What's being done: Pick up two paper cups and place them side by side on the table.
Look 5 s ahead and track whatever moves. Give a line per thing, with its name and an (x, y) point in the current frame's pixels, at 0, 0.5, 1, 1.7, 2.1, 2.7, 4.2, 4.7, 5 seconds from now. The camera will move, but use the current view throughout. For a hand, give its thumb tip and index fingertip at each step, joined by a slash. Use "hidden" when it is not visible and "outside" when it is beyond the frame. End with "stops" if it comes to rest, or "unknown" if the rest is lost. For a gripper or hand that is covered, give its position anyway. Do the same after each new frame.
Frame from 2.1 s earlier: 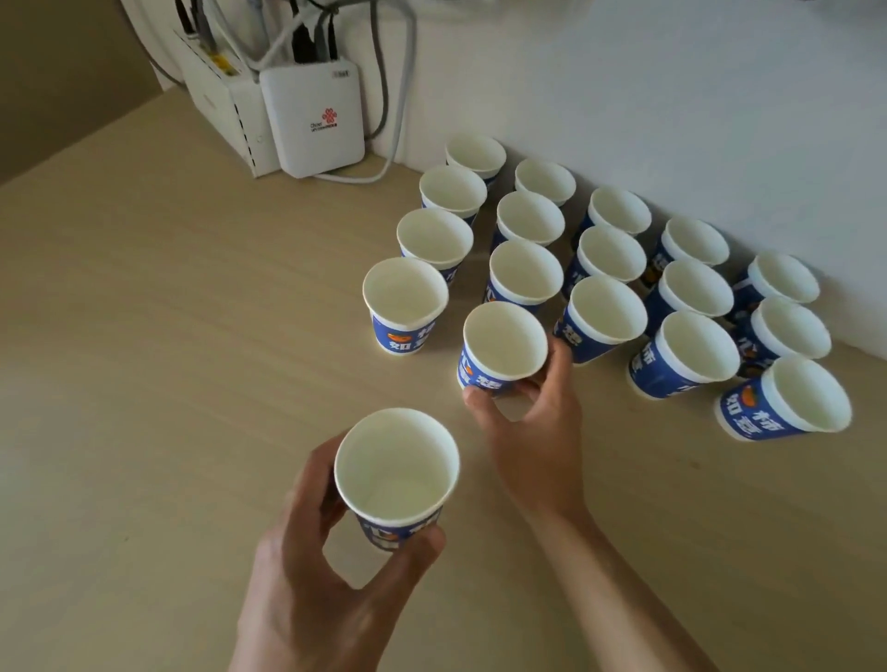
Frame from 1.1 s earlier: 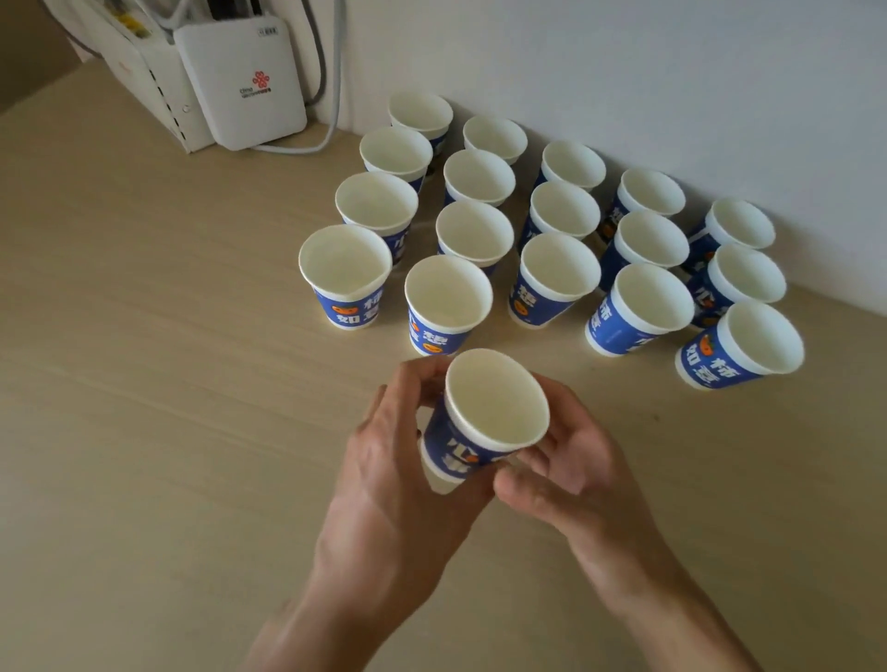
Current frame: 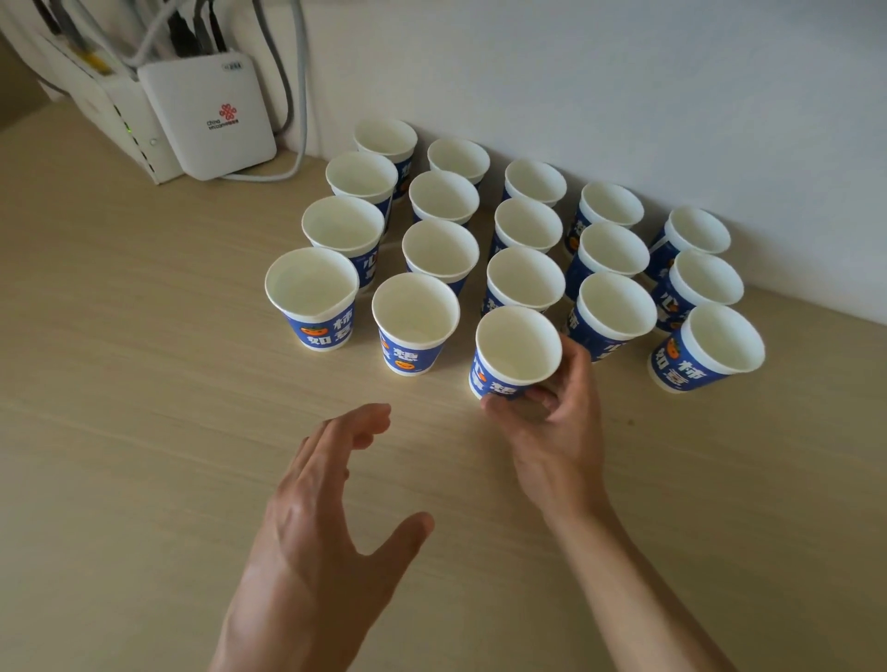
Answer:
left hand: (425, 536)/(402, 426) (452, 604)/(402, 466) unknown
right hand: (485, 394)/(531, 337) (577, 501)/(615, 427) unknown

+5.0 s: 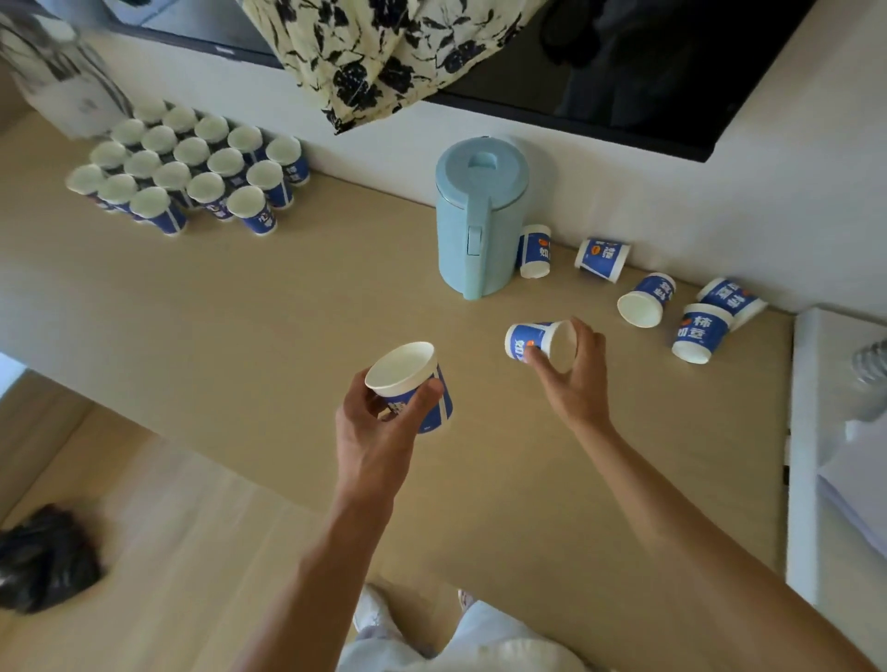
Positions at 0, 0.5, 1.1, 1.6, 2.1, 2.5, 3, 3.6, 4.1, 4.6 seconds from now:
blue and white paper cup: (412, 387) (314, 423) (95, 448) (1, 328) (40, 271) (109, 262) (113, 265) (112, 264) (127, 266) (184, 256)
blue and white paper cup: (541, 344) (326, 470) (52, 484) (24, 309) (102, 270) (149, 241) (186, 225) (203, 222) stops
left hand: (435, 385)/(410, 366) (289, 472)/(276, 435) outside outside outside (78, 268)/(79, 234) (84, 275)/(93, 242) (88, 277)/(101, 243) (108, 281)/(120, 248) (146, 272)/(166, 238)
right hand: (528, 349)/(565, 323) (335, 492)/(369, 375) (69, 514)/(119, 428) (27, 334)/(70, 289) (95, 293)/(138, 265) (137, 255)/(173, 236) (175, 238)/(200, 216) (190, 240)/(207, 216) (192, 265)/(204, 236) (168, 271)/(185, 238)

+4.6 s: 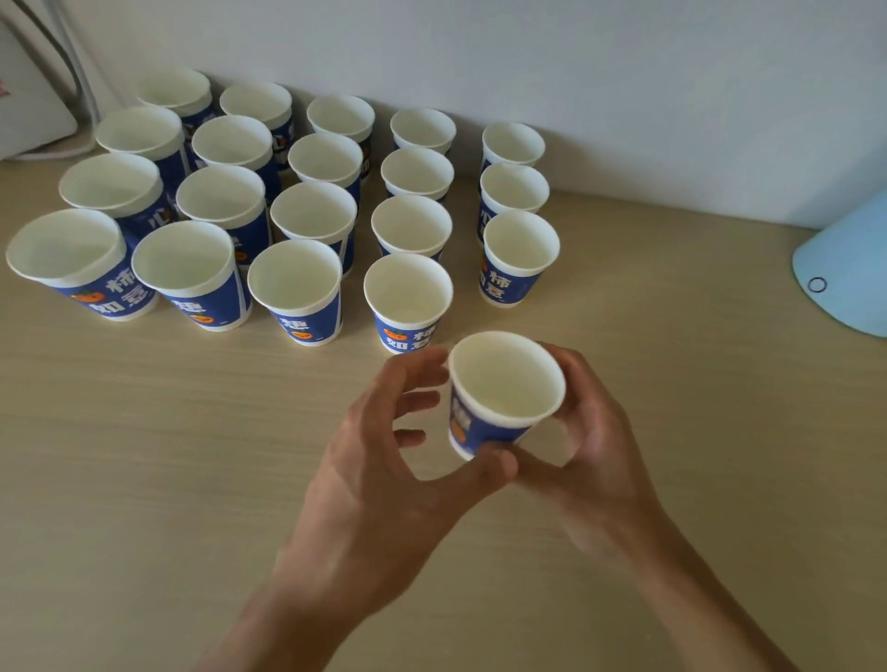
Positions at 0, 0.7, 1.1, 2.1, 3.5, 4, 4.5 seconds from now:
blue and white paper cup: (500, 392) (522, 322) stops
left hand: (514, 478)/(464, 358) (457, 543)/(418, 429) (459, 563)/(421, 444) unknown
right hand: (482, 445)/(510, 348) (492, 366)/(535, 311) (491, 360)/(532, 308) unknown

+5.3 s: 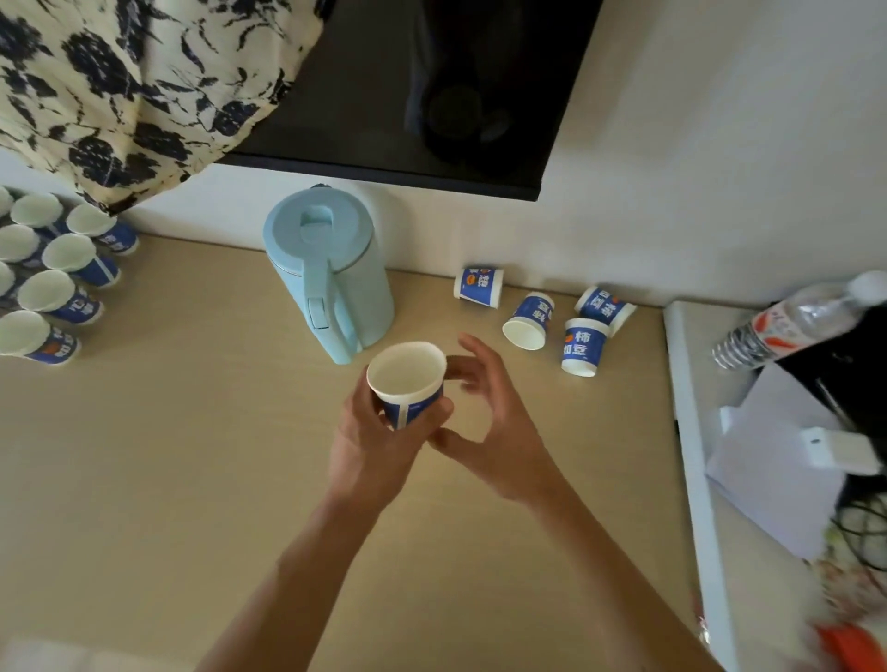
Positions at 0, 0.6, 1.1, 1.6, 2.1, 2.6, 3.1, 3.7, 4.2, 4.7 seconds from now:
blue and white paper cup: (407, 382) (418, 450) (302, 501) outside hidden outside outside outside outside outside
blue and white paper cup: (583, 348) (585, 341) (528, 406) (40, 663) outside outside outside outside outside outside
left hand: (450, 409)/(418, 370) (462, 480)/(429, 434) (356, 526)/(328, 477) outside unknown
right hand: (430, 432)/(458, 345) (561, 336)/(609, 343) (504, 403)/(539, 392) (50, 664)/(106, 570) outside outside outside outside outside outside

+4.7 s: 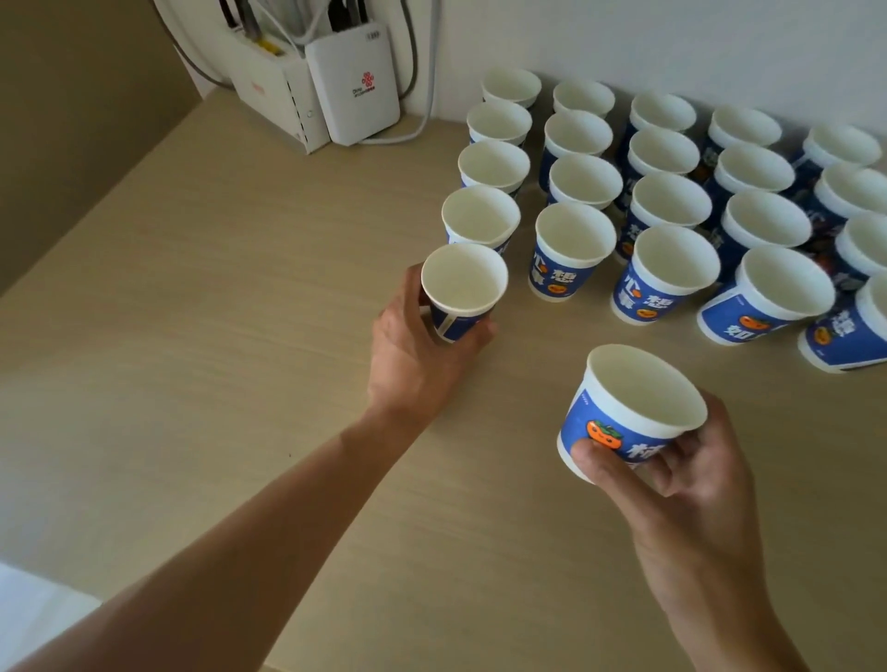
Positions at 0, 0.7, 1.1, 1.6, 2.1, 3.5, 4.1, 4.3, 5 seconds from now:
blue and white paper cup: (629, 413) (583, 326) (568, 319) (570, 309) (564, 315) stops
left hand: (488, 328)/(451, 281) (449, 419)/(378, 328) (465, 407)/(415, 326) (451, 421)/(408, 339) (486, 470)/(448, 367) unknown
right hand: (582, 454)/(634, 380) (537, 361)/(600, 301) (527, 349)/(580, 300) (525, 343)/(581, 291) (620, 449)/(716, 382) unknown

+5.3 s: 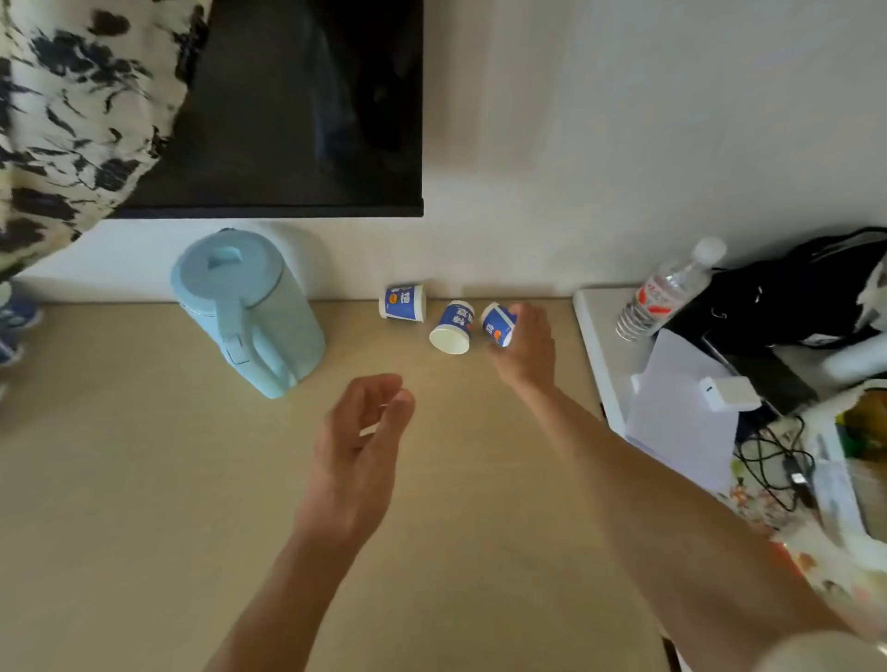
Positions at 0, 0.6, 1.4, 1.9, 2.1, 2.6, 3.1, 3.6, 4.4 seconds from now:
blue and white paper cup: (500, 324) (503, 322) (424, 383) (365, 419) (336, 431) (28, 604) outside hidden outside
blue and white paper cup: (452, 327) (452, 327) (452, 327) (458, 341) (447, 357) (259, 473) outside outside outside
left hand: (404, 394)/(409, 385) (407, 409)/(406, 403) (457, 401)/(422, 359) (403, 425)/(359, 397) (374, 436)/(328, 411) (56, 611)/outside unknown
right hand: (491, 340)/(511, 318) (501, 344)/(523, 315) (439, 377)/(423, 312) (474, 342)/(440, 327) (458, 377)/(438, 341) (240, 518)/(255, 456) outside outside outside

